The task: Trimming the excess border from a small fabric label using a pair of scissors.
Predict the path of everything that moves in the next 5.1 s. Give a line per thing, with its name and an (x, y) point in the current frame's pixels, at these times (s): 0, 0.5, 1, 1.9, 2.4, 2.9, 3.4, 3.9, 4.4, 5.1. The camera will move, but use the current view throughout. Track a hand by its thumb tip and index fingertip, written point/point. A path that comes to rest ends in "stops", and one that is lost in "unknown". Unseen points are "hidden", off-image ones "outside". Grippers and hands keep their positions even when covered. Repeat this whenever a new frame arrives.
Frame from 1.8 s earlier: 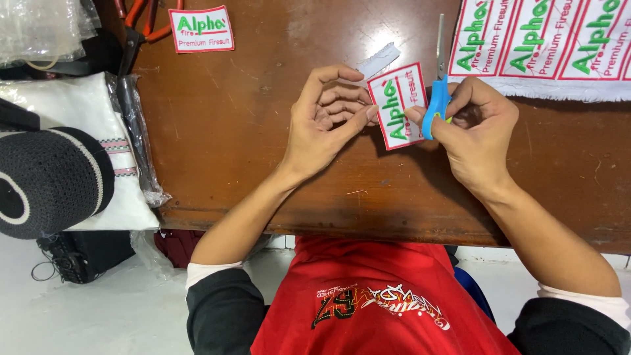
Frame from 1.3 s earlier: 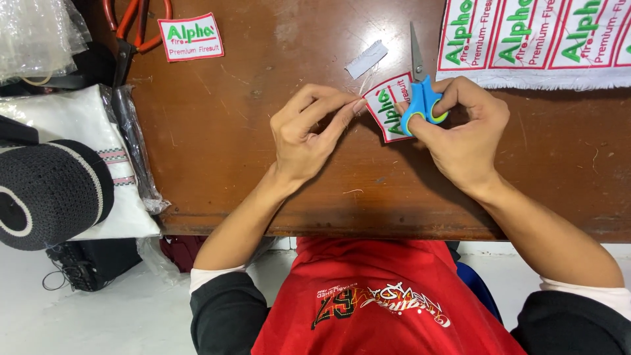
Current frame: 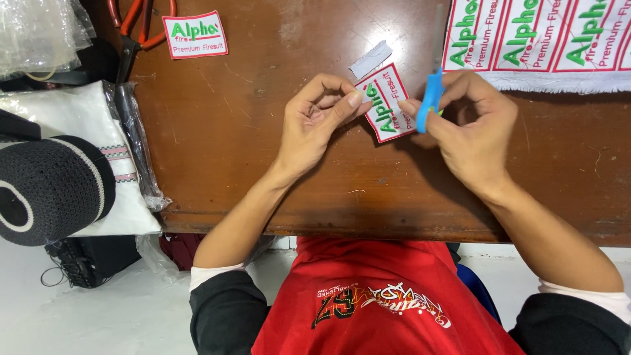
blue-handled scissors: (434, 81) (386, 127) (384, 125) (384, 123) (420, 93) (443, 76) (413, 98) (386, 127) (383, 130) (423, 95)
red-bordered Alpha fabric label: (387, 104) (377, 94) (378, 94) (378, 95) (389, 108) (405, 88) (378, 107) (373, 92) (371, 95) (390, 103)
left hand: (356, 102)/(355, 97) (339, 90)/(336, 91) (339, 93)/(338, 92) (339, 93)/(340, 90) (353, 101)/(352, 98) (357, 95)/(350, 75) (351, 100)/(356, 85) (346, 97)/(341, 69) (347, 99)/(342, 69) (338, 87)/(338, 64)
right hand: (405, 105)/(437, 110) (387, 157)/(398, 170) (388, 151)/(395, 167) (385, 152)/(400, 165) (412, 119)/(441, 124) (431, 101)/(459, 111) (396, 122)/(431, 126) (384, 165)/(395, 170) (376, 167)/(409, 167) (405, 119)/(446, 127)

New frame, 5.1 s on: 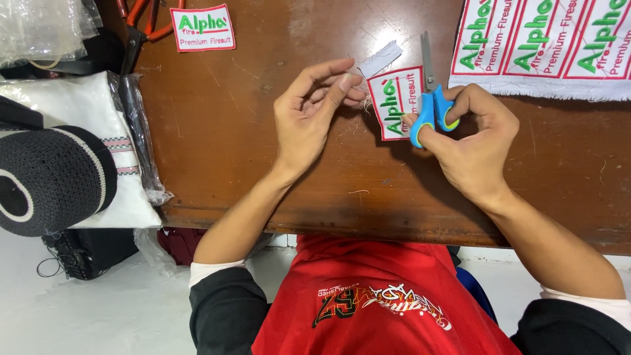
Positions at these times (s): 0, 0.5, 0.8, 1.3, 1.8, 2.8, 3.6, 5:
blue-handled scissors: (432, 97) (431, 98) (432, 98) (435, 93) (436, 89) (486, 63) (430, 146) (453, 75)
red-bordered Alpha fabric label: (398, 104) (396, 103) (394, 104) (397, 102) (394, 103) (393, 102) (394, 100) (410, 85)
left hand: (348, 86)/(348, 62) (362, 101)/(362, 91) (360, 103)/(360, 93) (358, 101)/(358, 94) (357, 96)/(356, 93) (371, 116)/(368, 109) (380, 133)/(379, 123) (367, 118)/(369, 99)
right hand: (412, 120)/(454, 130) (413, 119)/(449, 133) (416, 121)/(449, 133) (408, 114)/(449, 128) (407, 112)/(449, 126) (445, 99)/(486, 99) (440, 179)/(478, 154) (427, 109)/(472, 107)

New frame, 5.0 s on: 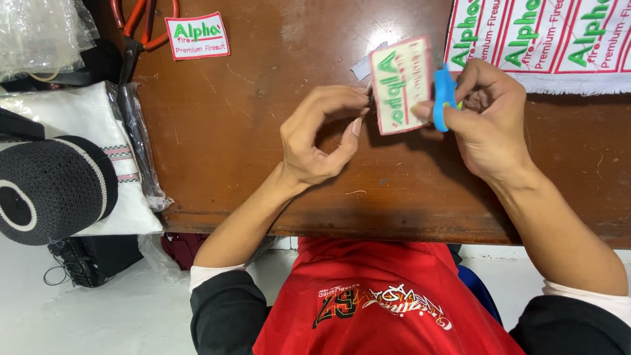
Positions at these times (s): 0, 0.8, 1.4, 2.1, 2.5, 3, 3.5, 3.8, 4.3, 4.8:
blue-handled scissors: (443, 75) (422, 103) (410, 103) (411, 103) (405, 101) (399, 131) (384, 134) (386, 134) (392, 133) (394, 134)
red-bordered Alpha fabric label: (401, 86) (385, 130) (383, 127) (386, 121) (380, 118) (376, 93) (380, 99) (381, 99) (383, 101) (384, 106)
left hand: (358, 120)/(359, 102) (366, 134)/(380, 114) (380, 120)/(373, 104) (372, 118)/(374, 108) (367, 114)/(367, 104) (341, 98)/(338, 86) (345, 102)/(342, 93) (345, 102)/(343, 92) (348, 107)/(344, 96) (349, 108)/(343, 98)
right hand: (419, 109)/(463, 106) (407, 125)/(440, 126) (409, 131)/(437, 132) (408, 133)/(437, 134) (397, 127)/(425, 122) (397, 182)/(411, 175) (386, 166)/(399, 169) (388, 166)/(402, 170) (397, 165)/(427, 168) (399, 168)/(430, 166)

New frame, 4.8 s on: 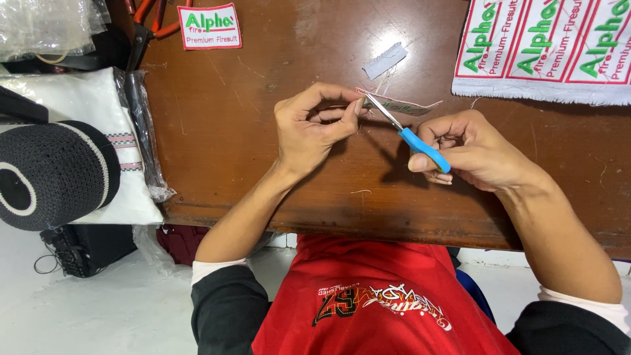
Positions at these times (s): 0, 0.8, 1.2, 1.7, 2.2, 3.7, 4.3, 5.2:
blue-handled scissors: (405, 133) (471, 72) (466, 80) (472, 95) (475, 75) (436, 98) (435, 97) (387, 140)
red-bordered Alpha fabric label: (397, 105) (418, 96) (413, 101) (406, 88) (415, 88) (401, 82) (396, 88) (335, 54)
left hand: (362, 106)/(357, 95) (354, 87)/(356, 80) (360, 105)/(374, 82) (363, 109)/(364, 106) (361, 119)/(375, 110) (399, 127)/(402, 117) (391, 127)/(391, 118) (355, 90)/(352, 84)
right hand: (409, 168)/(440, 167) (451, 99)/(485, 113) (447, 104)/(480, 115) (433, 107)/(481, 128) (443, 98)/(488, 115) (412, 121)/(448, 138) (410, 121)/(449, 137) (382, 175)/(402, 180)

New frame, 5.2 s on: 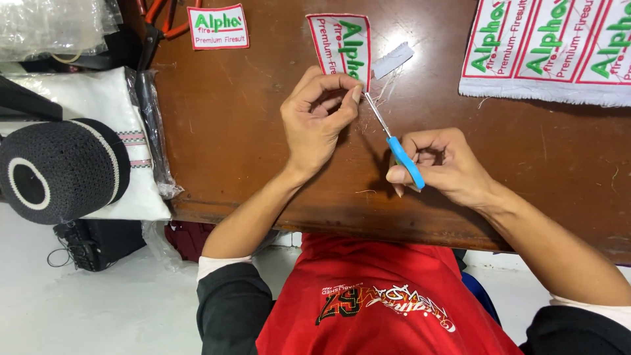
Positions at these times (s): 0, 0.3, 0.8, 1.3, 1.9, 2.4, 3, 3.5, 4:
blue-handled scissors: (391, 140) (394, 134) (396, 130) (440, 95) (490, 63) (479, 69) (437, 95) (400, 133) (402, 130)
red-bordered Alpha fabric label: (341, 54) (346, 56) (345, 55) (370, 62) (442, 60) (430, 70) (365, 62) (340, 53) (337, 54)
left hand: (360, 90)/(358, 84) (363, 93)/(359, 86) (366, 93)/(362, 85) (378, 104)/(377, 96) (378, 103)/(382, 91) (374, 107)/(375, 71) (379, 105)/(373, 72) (364, 97)/(350, 67) (362, 97)/(347, 65)
right hand: (386, 175)/(406, 180) (389, 165)/(409, 176) (392, 160)/(410, 171) (409, 122)/(435, 138) (456, 82)/(482, 99) (443, 95)/(480, 113) (418, 132)/(437, 137) (410, 164)/(411, 175) (414, 160)/(417, 173)

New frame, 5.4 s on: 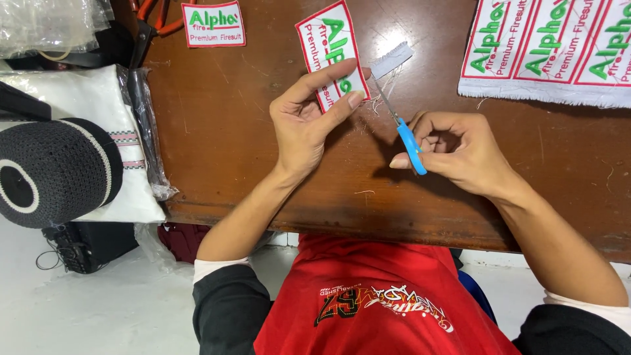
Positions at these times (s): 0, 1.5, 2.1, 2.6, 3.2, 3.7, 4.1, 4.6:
blue-handled scissors: (401, 124) (391, 127) (391, 128) (429, 97) (441, 98) (430, 106) (430, 107) (434, 103)
red-bordered Alpha fabric label: (332, 56) (332, 64) (330, 63) (340, 62) (393, 77) (401, 74) (391, 80) (409, 76)
left hand: (357, 99)/(346, 67) (359, 101)/(346, 68) (358, 100)/(345, 67) (361, 97)/(359, 69) (401, 120)/(395, 105) (403, 121)/(402, 114) (400, 123)/(396, 120) (403, 122)/(405, 114)
right hand: (395, 165)/(421, 160) (383, 164)/(409, 162) (385, 167)/(410, 164) (403, 134)/(431, 132) (415, 119)/(454, 133) (412, 123)/(444, 138) (410, 126)/(446, 142) (417, 129)/(447, 140)

